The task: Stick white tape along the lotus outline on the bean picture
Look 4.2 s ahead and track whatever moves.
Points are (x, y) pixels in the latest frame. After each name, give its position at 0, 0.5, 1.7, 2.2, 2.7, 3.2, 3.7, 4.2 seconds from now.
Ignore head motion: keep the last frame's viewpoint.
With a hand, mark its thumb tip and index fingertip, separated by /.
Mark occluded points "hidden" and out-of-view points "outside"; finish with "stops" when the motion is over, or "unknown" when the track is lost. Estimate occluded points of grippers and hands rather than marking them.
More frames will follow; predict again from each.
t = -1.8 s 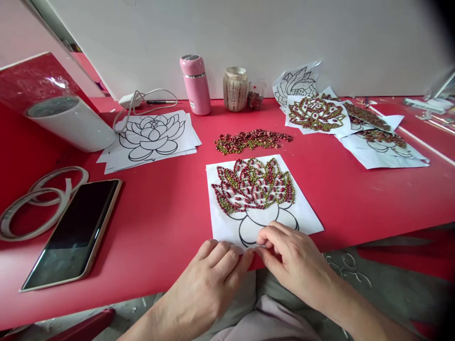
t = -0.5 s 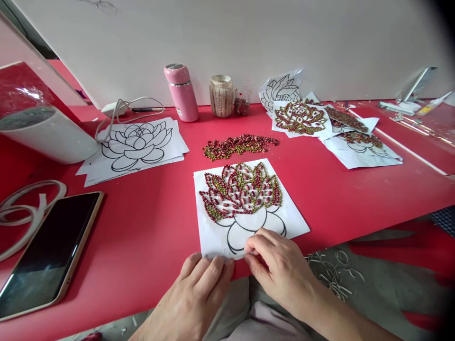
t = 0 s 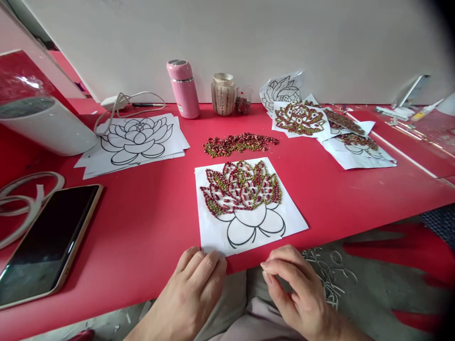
small strip of white tape: (264, 268) (234, 253) hidden hidden hidden (246, 255) (247, 246) (285, 232)
left hand: (217, 278)/(230, 266) (220, 278)/(229, 259) (220, 273)/(226, 255) (220, 274)/(225, 252) (220, 274)/(224, 255) (220, 274)/(225, 248) (219, 273)/(225, 244) (219, 272)/(225, 243)
right hand: (270, 273)/(262, 270) (244, 251)/(240, 258) (239, 250)/(238, 260) (240, 251)/(242, 259) (240, 248)/(240, 254) (253, 250)/(257, 259) (263, 254)/(249, 248) (300, 236)/(299, 244)

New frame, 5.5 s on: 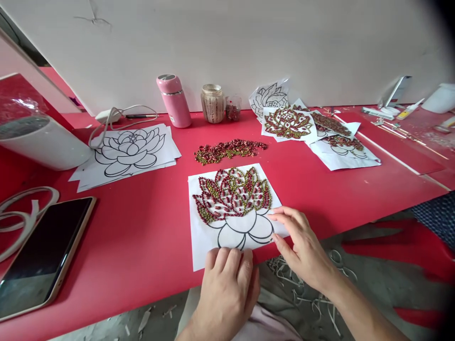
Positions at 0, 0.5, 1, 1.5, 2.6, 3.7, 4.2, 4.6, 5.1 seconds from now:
right hand: (276, 234)/(270, 217) (278, 232)/(269, 216) (291, 204)/(287, 189) (267, 170)/(259, 158) (191, 155)/(185, 145) (198, 140)/(195, 137) (255, 139)/(253, 133) (245, 139)/(249, 132) (228, 139)/(227, 135)

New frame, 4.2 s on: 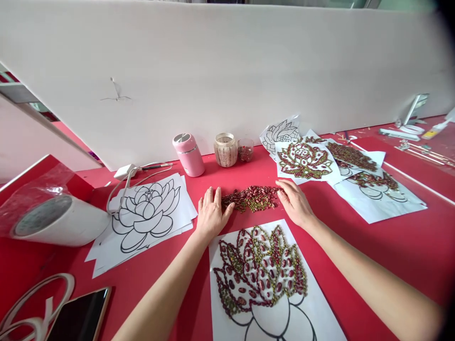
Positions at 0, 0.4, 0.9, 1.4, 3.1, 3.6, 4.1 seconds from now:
left hand: (232, 203)/(220, 188) (248, 207)/(234, 186) (253, 212)/(238, 186) (252, 207)/(240, 184) (353, 185)/(344, 170) (288, 133)/(296, 119) (220, 167)/(237, 159)
right hand: (278, 191)/(274, 181) (266, 188)/(268, 176) (248, 190)/(245, 182) (244, 186)/(241, 180) unknown

